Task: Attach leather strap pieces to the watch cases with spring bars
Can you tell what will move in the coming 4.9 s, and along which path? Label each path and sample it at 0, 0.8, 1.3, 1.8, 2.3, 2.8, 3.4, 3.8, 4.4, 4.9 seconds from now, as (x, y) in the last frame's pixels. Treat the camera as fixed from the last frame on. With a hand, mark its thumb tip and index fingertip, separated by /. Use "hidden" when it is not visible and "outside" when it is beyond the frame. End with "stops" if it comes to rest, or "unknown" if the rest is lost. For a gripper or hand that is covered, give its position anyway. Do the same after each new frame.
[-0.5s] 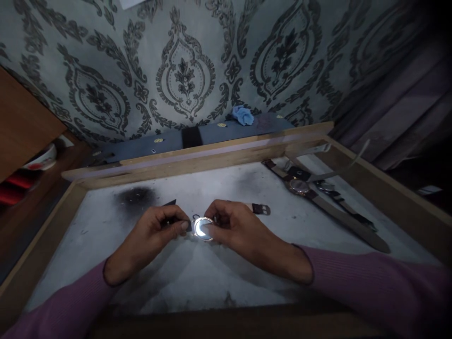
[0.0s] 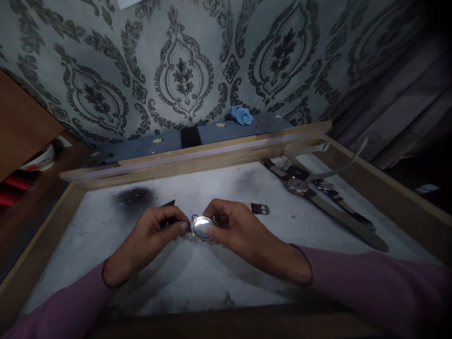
left hand: (190, 224)/(191, 232) (190, 222)/(190, 223) (190, 222)/(191, 221) (190, 221)/(190, 222) (191, 222)/(192, 227) (191, 222)/(195, 223) (190, 225)/(193, 227) (191, 225)/(195, 228) (192, 227)/(195, 230) (192, 226)/(189, 230)

